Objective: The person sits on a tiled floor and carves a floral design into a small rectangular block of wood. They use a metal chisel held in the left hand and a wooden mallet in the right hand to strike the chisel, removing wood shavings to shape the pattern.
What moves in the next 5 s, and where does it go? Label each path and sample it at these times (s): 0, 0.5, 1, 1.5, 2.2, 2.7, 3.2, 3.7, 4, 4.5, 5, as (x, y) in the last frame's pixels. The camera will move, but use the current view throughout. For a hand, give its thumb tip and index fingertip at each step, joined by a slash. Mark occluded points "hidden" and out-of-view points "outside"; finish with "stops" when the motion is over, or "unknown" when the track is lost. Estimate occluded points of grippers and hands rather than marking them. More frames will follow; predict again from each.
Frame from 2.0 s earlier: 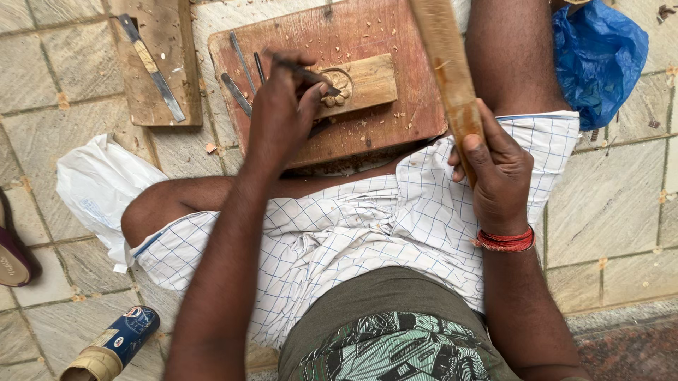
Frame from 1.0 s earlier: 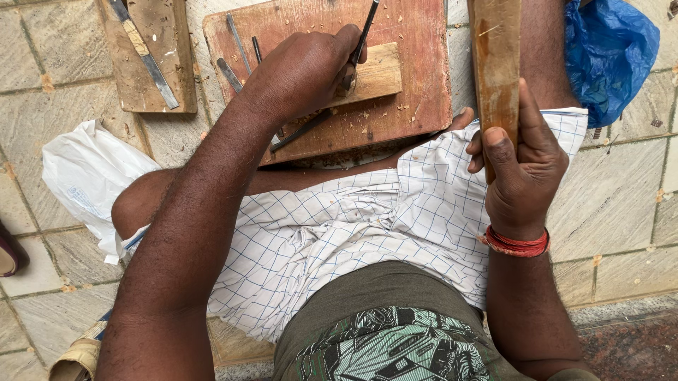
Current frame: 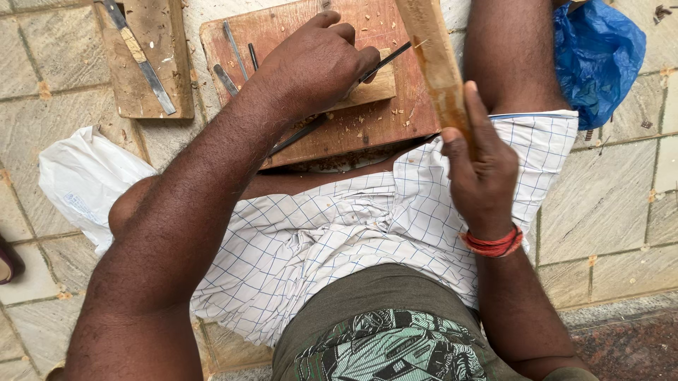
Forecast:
dark metal carving chisel: (375, 67) (379, 74) (295, 94) (299, 104) hidden hidden (296, 128) (307, 61) (329, 58) (339, 54) (348, 53)
long flat wooden mallet stick: (435, 58) (433, 61) (478, 59) (469, 64) (321, 107) (276, 125) (287, 116) (487, 75) (489, 72) (467, 70) (466, 69)
left hand: (353, 67)/(365, 58) (346, 72)/(368, 62) (311, 92)/(307, 95) (316, 95)/(312, 84) (321, 106)/(317, 88) (324, 101)/(316, 78) (326, 107)/(320, 90) (324, 78)/(306, 28) (331, 66)/(332, 29) (338, 62)/(343, 37) (342, 63)/(350, 38)
right hand: (450, 130)/(469, 91) (440, 143)/(467, 100) (467, 133)/(499, 90) (464, 139)/(497, 95) (378, 109)/(360, 79) (352, 106)/(313, 82) (387, 117)/(365, 88) (503, 137)/(508, 106) (502, 124)/(508, 97) (486, 125)/(492, 96) (487, 127)/(494, 99)

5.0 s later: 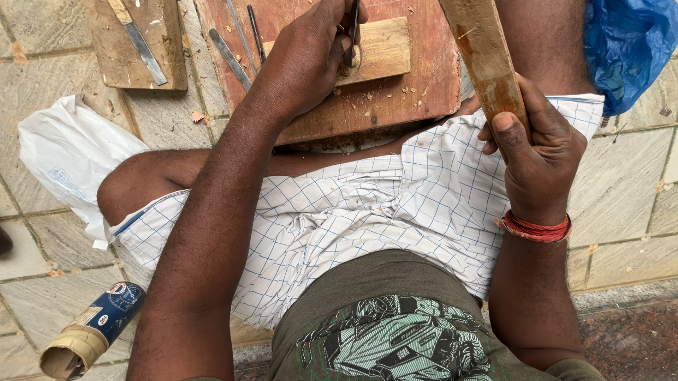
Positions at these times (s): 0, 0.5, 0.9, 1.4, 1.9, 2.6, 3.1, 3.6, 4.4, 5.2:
dark metal carving chisel: (353, 28) (358, 26) (361, 29) (381, 32) (369, 60) (298, 75) (301, 71) (296, 79) (289, 91) (291, 82)
long flat wooden mallet stick: (483, 49) (530, 42) (443, 36) (515, 43) (449, 47) (473, 46) (400, 44) (301, 82) (271, 63) (308, 95)
left hand: (346, 39)/(355, 10) (349, 37)/(360, 11) (349, 36)/(369, 7) (359, 45)/(375, 34) (354, 72)/(367, 64) (318, 67)/(317, 62) (320, 70)/(317, 62) (334, 71)/(327, 61) (321, 81)/(319, 76) (347, 79)/(335, 66)
right hand: (502, 114)/(511, 83) (522, 112)/(537, 74) (466, 109)/(485, 67) (498, 97)/(527, 60) (470, 119)/(491, 76) (488, 117)/(507, 81) (459, 124)/(493, 60) (388, 99)/(348, 57) (414, 114)/(399, 55) (388, 104)/(350, 66)

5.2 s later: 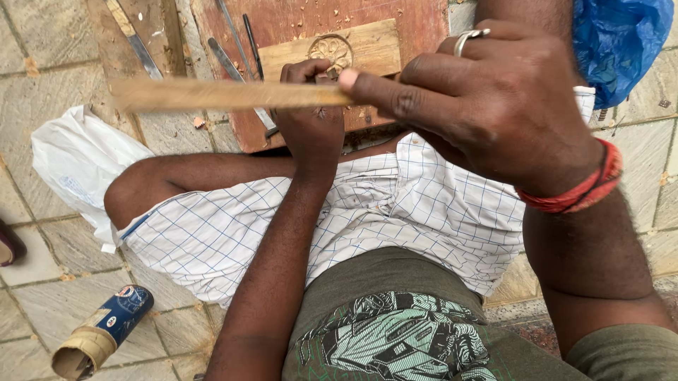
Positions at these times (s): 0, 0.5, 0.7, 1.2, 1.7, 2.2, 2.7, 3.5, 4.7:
dark metal carving chisel: (283, 86) (284, 80) (296, 44) (340, 32) (353, 35) (369, 47) (383, 57) (386, 63) (390, 77)
long flat wooden mallet stick: (286, 95) (422, 44) (441, 54) (471, 51) (491, 42) (430, 46) (451, 55) (457, 41) (506, 44)
left hand: (337, 81)/(324, 69) (305, 74)/(286, 55) (318, 56)/(314, 29) (338, 52)/(342, 41) (339, 55)/(349, 47) (349, 56)/(357, 50) (353, 64)/(365, 53) (413, 36)/(413, 45) (425, 56)/(421, 66)
right hand: (363, 101)/(322, 67) (469, 110)/(485, 64) (469, 122)/(480, 85) (484, 109)/(496, 77) (481, 114)/(512, 77) (444, 121)/(469, 79) (438, 134)/(467, 88) (433, 148)/(451, 114) (463, 140)/(476, 109)

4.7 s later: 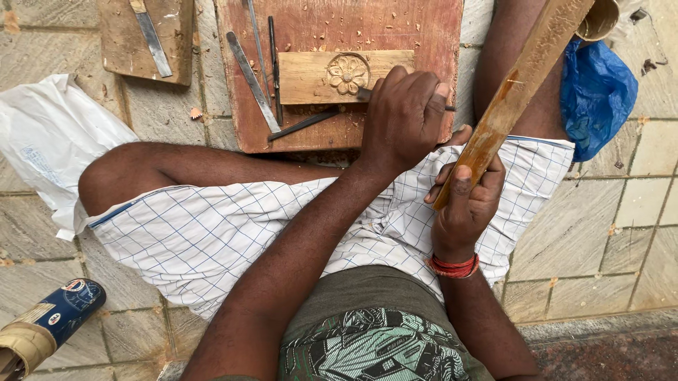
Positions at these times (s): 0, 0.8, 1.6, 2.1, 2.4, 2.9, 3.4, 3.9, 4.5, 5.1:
dark metal carving chisel: (405, 101) (398, 110) (393, 114) (388, 117) (384, 114) (377, 112) (374, 114) (373, 111) (373, 110) (419, 128)
long flat wooden mallet stick: (513, 93) (526, 102) (537, 106) (476, 94) (558, 210) (417, 196) (399, 206) (389, 199) (395, 208) (538, 112)
left hand: (443, 89)/(434, 97) (433, 104)/(421, 120) (432, 114)/(419, 127) (418, 130)/(404, 139) (408, 141)/(391, 151) (407, 146)/(393, 147) (403, 151)/(391, 145) (399, 151)/(384, 146) (409, 146)/(380, 147) (458, 128)/(438, 134)
right hand: (466, 169)/(475, 144) (439, 190)/(451, 172) (447, 190)/(455, 170) (415, 184)/(416, 171) (432, 179)/(446, 172) (442, 143)/(443, 123) (427, 150)/(439, 138) (423, 152)/(433, 142) (422, 147)/(435, 136) (500, 153)/(482, 144)

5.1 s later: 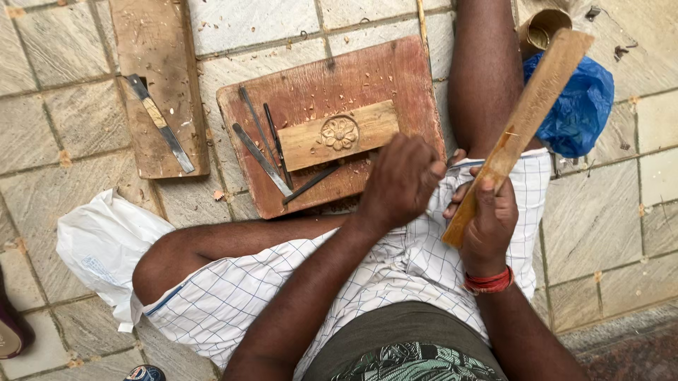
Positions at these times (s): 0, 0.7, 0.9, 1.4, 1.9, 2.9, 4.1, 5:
dark metal carving chisel: (408, 173) (381, 112) (382, 119) (381, 124) (379, 128) (380, 123) (302, 153) (296, 158)
long flat wooden mallet stick: (517, 135) (473, 138) (473, 141) (469, 148) (448, 129) (471, 135) (465, 139) (296, 197)
left hand: (441, 169)/(429, 171) (361, 121)/(371, 115) (360, 129)/(366, 123) (358, 134)/(369, 125) (363, 130)/(370, 125) (353, 128)/(360, 126) (319, 141)/(318, 128) (326, 146)/(320, 130)
right hand: (490, 180)/(473, 173) (459, 183)/(443, 174) (459, 187)/(442, 176) (452, 196)/(440, 181) (431, 190)/(427, 184) (459, 172)/(450, 173) (460, 180)/(445, 178) (368, 195)/(365, 154)

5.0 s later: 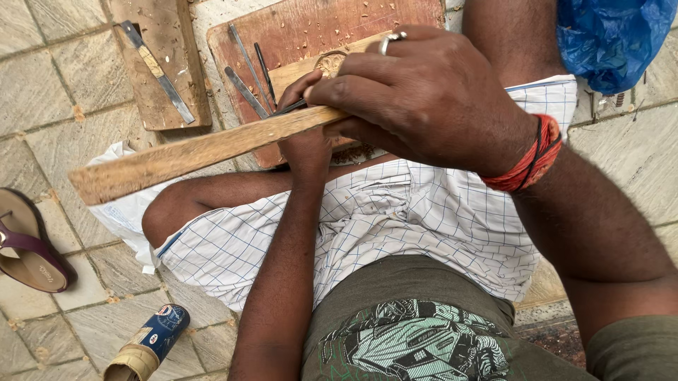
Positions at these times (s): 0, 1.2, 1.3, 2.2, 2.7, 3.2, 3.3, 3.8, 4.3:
dark metal carving chisel: (292, 107) hidden hidden hidden hidden hidden hidden (307, 88) (278, 65)
long flat wooden mallet stick: (249, 138) (253, 112) (276, 100) (268, 101) (294, 97) (262, 88) (297, 80) (302, 70) (462, 63)
left hand: (323, 93)/(316, 75) (324, 89)/(314, 83) (322, 91)/(317, 84) (319, 90)/(317, 85) (326, 89)/(314, 87) (318, 87)/(315, 89) (317, 86)/(317, 88) (317, 78)/(318, 82) (309, 66)/(299, 42)
right hand: (334, 137)/(323, 87) (327, 99)/(301, 63) (339, 88)/(312, 54) (336, 112)/(317, 60) (326, 89)/(297, 61) (331, 77)/(301, 47) (338, 71)/(308, 44) (354, 75)/(338, 43) (470, 103)/(463, 81)

